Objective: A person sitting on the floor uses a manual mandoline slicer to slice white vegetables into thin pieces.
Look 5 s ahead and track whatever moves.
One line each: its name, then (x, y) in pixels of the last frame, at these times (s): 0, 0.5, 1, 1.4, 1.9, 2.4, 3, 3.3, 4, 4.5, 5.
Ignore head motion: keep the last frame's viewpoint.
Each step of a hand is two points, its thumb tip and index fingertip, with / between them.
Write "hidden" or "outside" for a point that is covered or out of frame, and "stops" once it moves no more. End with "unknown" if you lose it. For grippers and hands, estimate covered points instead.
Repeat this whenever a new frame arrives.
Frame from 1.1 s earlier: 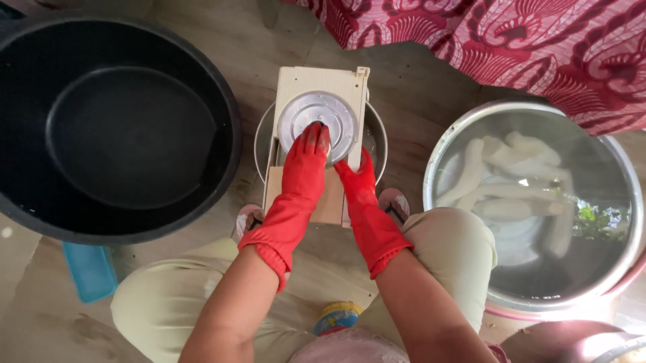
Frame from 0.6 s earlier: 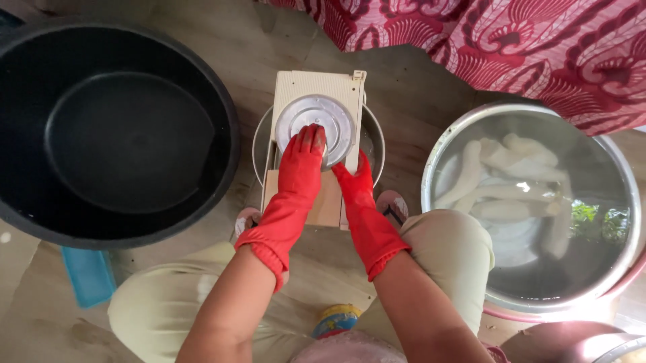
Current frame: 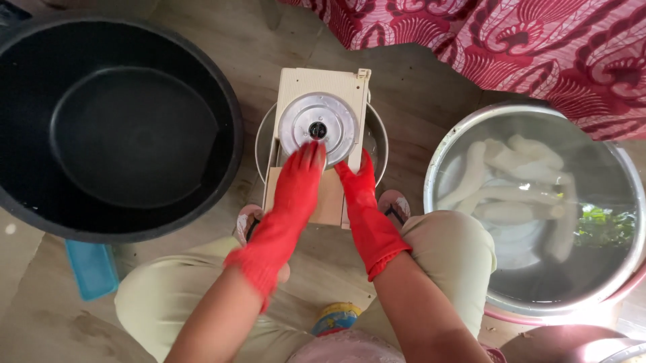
peeled white vegetable piece: (323, 164) (323, 163) (323, 155) (323, 150) (326, 151) hidden hidden hidden (325, 158) (324, 158) hidden
left hand: (316, 162)/(323, 144) (316, 163)/(324, 144) (318, 164)/(325, 145) (317, 146)/(322, 126) (320, 149)/(326, 128) (322, 151)/(330, 129) (321, 161)/(331, 139) stops

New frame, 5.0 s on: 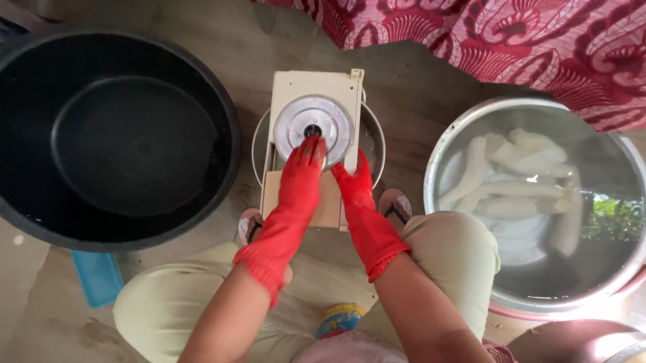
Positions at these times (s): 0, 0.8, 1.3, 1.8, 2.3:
peeled white vegetable piece: hidden hidden hidden (319, 156) (315, 177)
left hand: (317, 165)/(325, 143) (316, 178)/(323, 152) (318, 181)/(324, 159) (315, 152)/(317, 130) (310, 169)/(300, 145)

